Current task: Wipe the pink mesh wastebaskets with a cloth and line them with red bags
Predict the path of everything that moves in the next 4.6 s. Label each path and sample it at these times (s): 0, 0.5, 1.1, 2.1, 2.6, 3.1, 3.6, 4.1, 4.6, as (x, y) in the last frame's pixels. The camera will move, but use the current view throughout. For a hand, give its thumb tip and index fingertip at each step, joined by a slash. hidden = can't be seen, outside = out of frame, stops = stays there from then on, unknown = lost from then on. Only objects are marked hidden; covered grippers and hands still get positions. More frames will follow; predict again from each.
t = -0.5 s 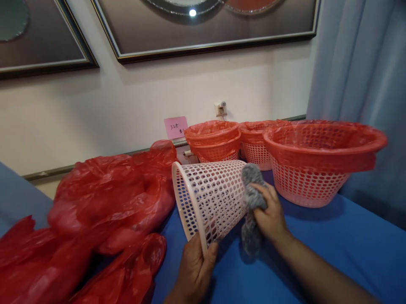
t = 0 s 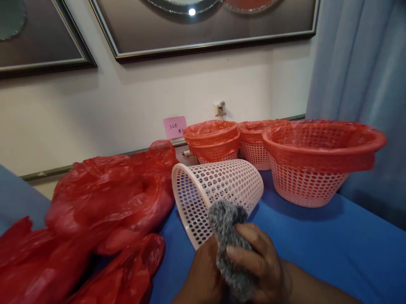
unlined pale pink mesh wastebasket: (216, 193) (210, 204) (204, 205) (216, 202) (217, 200) (215, 200) (219, 199) (218, 198) (221, 190)
gray fuzzy cloth: (230, 243) (253, 205) (248, 205) (265, 206) (263, 208) (243, 184) (264, 180) (265, 178) (223, 204)
left hand: (233, 259)/(241, 240) (247, 288)/(238, 228) (221, 257)/(221, 228) (223, 269)/(245, 234) (219, 268)/(242, 232) (219, 267)/(241, 232) (220, 263)/(239, 228) (217, 261)/(237, 230) (214, 242)/(207, 213)
right hand: (238, 286)/(226, 256) (254, 209)/(251, 185) (245, 210)/(240, 190) (265, 202)/(261, 191) (255, 171)/(263, 168) (242, 203)/(242, 180) (263, 182)/(261, 170) (264, 180)/(261, 169) (237, 226)/(220, 222)

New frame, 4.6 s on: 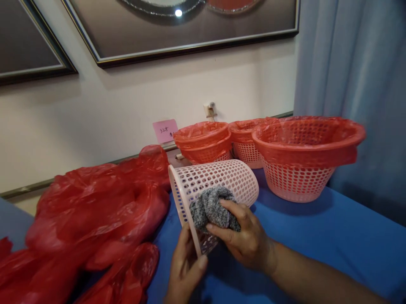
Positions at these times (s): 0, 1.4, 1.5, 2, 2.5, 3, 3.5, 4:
unlined pale pink mesh wastebasket: (213, 194) (201, 201) (200, 202) (200, 201) (200, 202) (202, 197) (205, 200) (234, 193)
gray fuzzy cloth: (213, 209) (227, 205) (226, 208) (218, 218) (244, 191) (242, 191) (223, 209) (211, 223)
left hand: (205, 249)/(199, 218) (195, 240)/(178, 222) (188, 239)/(171, 223) (183, 241)/(176, 227) (187, 240)/(184, 223) (188, 238)/(187, 227) (178, 209)/(167, 202) (192, 243)/(196, 252)
right hand: (227, 230)/(209, 228) (234, 213)/(223, 200) (233, 217)/(221, 204) (231, 232)/(215, 220) (243, 194)/(238, 182) (243, 197)/(238, 183) (233, 221)/(220, 209) (230, 237)/(212, 234)

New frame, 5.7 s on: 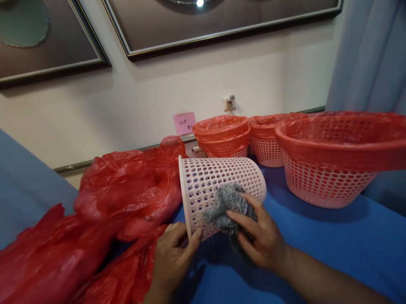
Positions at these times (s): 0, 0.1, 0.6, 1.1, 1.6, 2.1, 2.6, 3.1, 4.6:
unlined pale pink mesh wastebasket: (219, 191) (218, 193) (216, 196) (216, 195) (227, 193) (227, 186) stops
gray fuzzy cloth: (228, 209) (221, 226) (245, 198) (264, 191) (254, 189) (236, 210) (244, 204) (268, 183) (242, 200)
left hand: (198, 227)/(195, 244) (203, 236)/(203, 251) (210, 235)/(208, 253) (213, 235)/(211, 253) (218, 238)/(220, 248) (210, 228)/(206, 239) (209, 213)/(206, 231) (217, 232)/(218, 246) (217, 234)/(214, 234)
right hand: (244, 229)/(230, 214) (238, 251)/(219, 236) (252, 209)/(245, 192) (260, 187)/(262, 174) (261, 198)/(255, 181) (246, 221)/(233, 205) (252, 217)/(243, 198) (269, 185)/(267, 170) (253, 210)/(242, 196)

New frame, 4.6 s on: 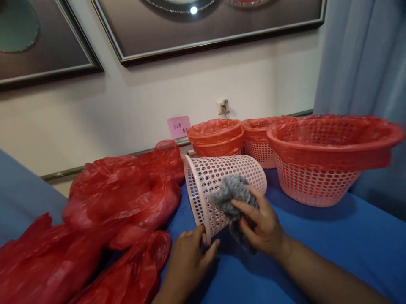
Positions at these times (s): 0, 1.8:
unlined pale pink mesh wastebasket: (222, 191) (208, 207)
gray fuzzy cloth: (235, 203) (242, 199)
left hand: (211, 239)/(209, 239) (232, 266)/(225, 254)

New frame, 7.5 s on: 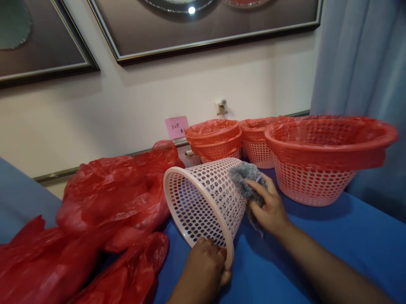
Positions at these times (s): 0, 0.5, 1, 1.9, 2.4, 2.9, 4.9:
unlined pale pink mesh wastebasket: (206, 205) (207, 196) (204, 206) hidden hidden (218, 194) (213, 197)
gray fuzzy cloth: (250, 187) (230, 222) (251, 190) (264, 183) (261, 183) (229, 230) (233, 238)
left hand: (222, 262)/(223, 266) (235, 272)/(224, 247) (224, 259)/(227, 238) unknown
right hand: (255, 201)/(246, 183) (257, 246)/(233, 238) (254, 200)/(248, 183) (264, 184)/(263, 172) (262, 191)/(258, 174) (252, 268)/(228, 248) (264, 262)/(236, 251)

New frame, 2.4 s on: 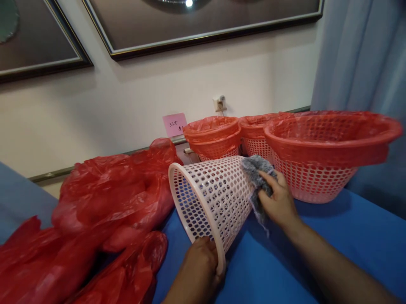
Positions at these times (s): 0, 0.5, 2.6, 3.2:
unlined pale pink mesh wastebasket: hidden (216, 193) (210, 196) (204, 205)
gray fuzzy cloth: (259, 182) (226, 231) (231, 239) (258, 188)
right hand: (260, 190)/(256, 173) (250, 269)/(225, 250) (263, 263)/(233, 253) (260, 190)/(256, 176)

